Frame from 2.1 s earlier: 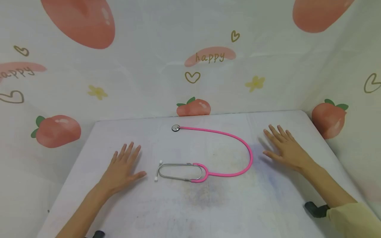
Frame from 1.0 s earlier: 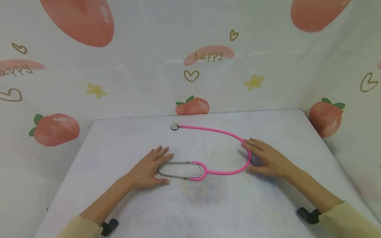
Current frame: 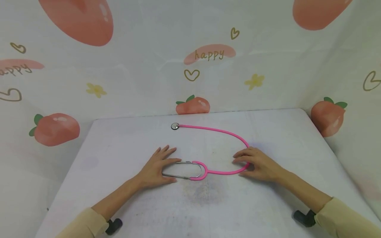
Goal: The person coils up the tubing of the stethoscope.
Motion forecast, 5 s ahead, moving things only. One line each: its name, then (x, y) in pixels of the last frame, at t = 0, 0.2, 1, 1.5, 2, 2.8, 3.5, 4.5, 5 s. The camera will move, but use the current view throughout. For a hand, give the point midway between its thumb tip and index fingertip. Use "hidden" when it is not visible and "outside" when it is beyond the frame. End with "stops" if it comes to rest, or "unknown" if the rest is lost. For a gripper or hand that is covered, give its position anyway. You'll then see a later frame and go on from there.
pink stethoscope: (207, 171) (207, 171) (206, 166) (206, 159) (209, 157) (213, 157) (210, 152) (203, 152) (201, 148)
left hand: (177, 172) (177, 172) (175, 167) (176, 162) (177, 160) (183, 164) (188, 159) (190, 158) (187, 158)
right hand: (236, 170) (236, 172) (238, 168) (239, 158) (235, 148) (224, 137) (210, 135) (192, 142) (195, 137)

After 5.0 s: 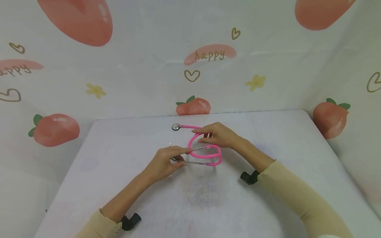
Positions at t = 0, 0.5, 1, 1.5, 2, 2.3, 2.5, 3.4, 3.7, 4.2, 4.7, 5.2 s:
pink stethoscope: (201, 149) (197, 138) (195, 135) (196, 135) (194, 135) (187, 132) (184, 131) (194, 141) (193, 141) (196, 149) (202, 152) (206, 153)
left hand: (186, 160) (181, 151) (178, 145) (179, 144) (177, 143) (171, 139) (168, 137) (182, 147) (182, 145) (184, 152) (190, 157) (194, 159)
right hand: (195, 139) (208, 123) (212, 123) (210, 137) (209, 147) (211, 147) (213, 148) (206, 153) (202, 155) (202, 148) (203, 136) (199, 127)

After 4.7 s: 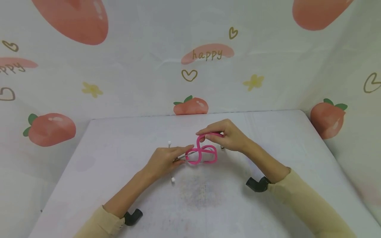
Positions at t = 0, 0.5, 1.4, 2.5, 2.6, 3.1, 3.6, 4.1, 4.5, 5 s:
pink stethoscope: (199, 152) (203, 154) (201, 156) (201, 149) (201, 149) (203, 152) (201, 146) (196, 139) (193, 136) (191, 136)
left hand: (187, 157) (191, 159) (191, 161) (189, 155) (190, 157) (191, 160) (189, 153) (186, 147) (184, 142) (183, 142)
right hand: (200, 136) (196, 127) (194, 131) (207, 135) (207, 137) (210, 140) (215, 140) (219, 144) (218, 150) (217, 155)

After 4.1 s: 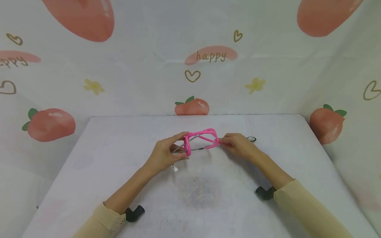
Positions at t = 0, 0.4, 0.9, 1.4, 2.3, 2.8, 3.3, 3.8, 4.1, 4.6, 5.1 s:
left hand: (187, 147) (185, 142) (184, 143) (184, 143) (188, 146) (191, 151) (191, 152) (192, 152) (193, 154) (192, 154) (189, 149)
right hand: (219, 145) (218, 151) (218, 156) (214, 161) (202, 152) (201, 145) (203, 142) (200, 137) (201, 131) (204, 128) (202, 131)

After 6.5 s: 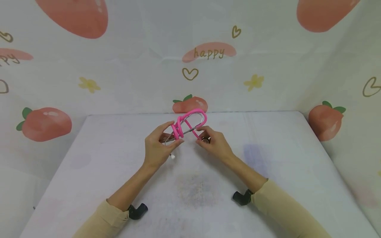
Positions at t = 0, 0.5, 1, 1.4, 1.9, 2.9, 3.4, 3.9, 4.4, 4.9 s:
pink stethoscope: (185, 126) (184, 124) (184, 122) (185, 122) (187, 124) (193, 129) (194, 129) (194, 129) (195, 130) (197, 133)
left hand: (176, 132) (175, 130) (176, 128) (177, 127) (180, 130) (186, 137) (187, 137) (187, 137) (187, 138) (189, 142)
right hand: (194, 138) (193, 139) (198, 138) (196, 140) (195, 147) (204, 136) (209, 126) (209, 125) (211, 125) (208, 126)

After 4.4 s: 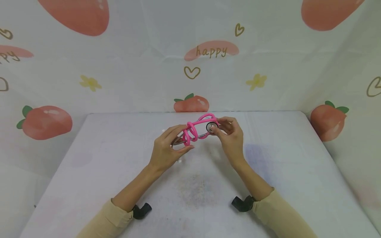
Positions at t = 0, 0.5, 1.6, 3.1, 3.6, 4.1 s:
pink stethoscope: (196, 130) (198, 133) (200, 134) (203, 136) stops
left hand: (189, 138) (190, 141) (192, 143) stops

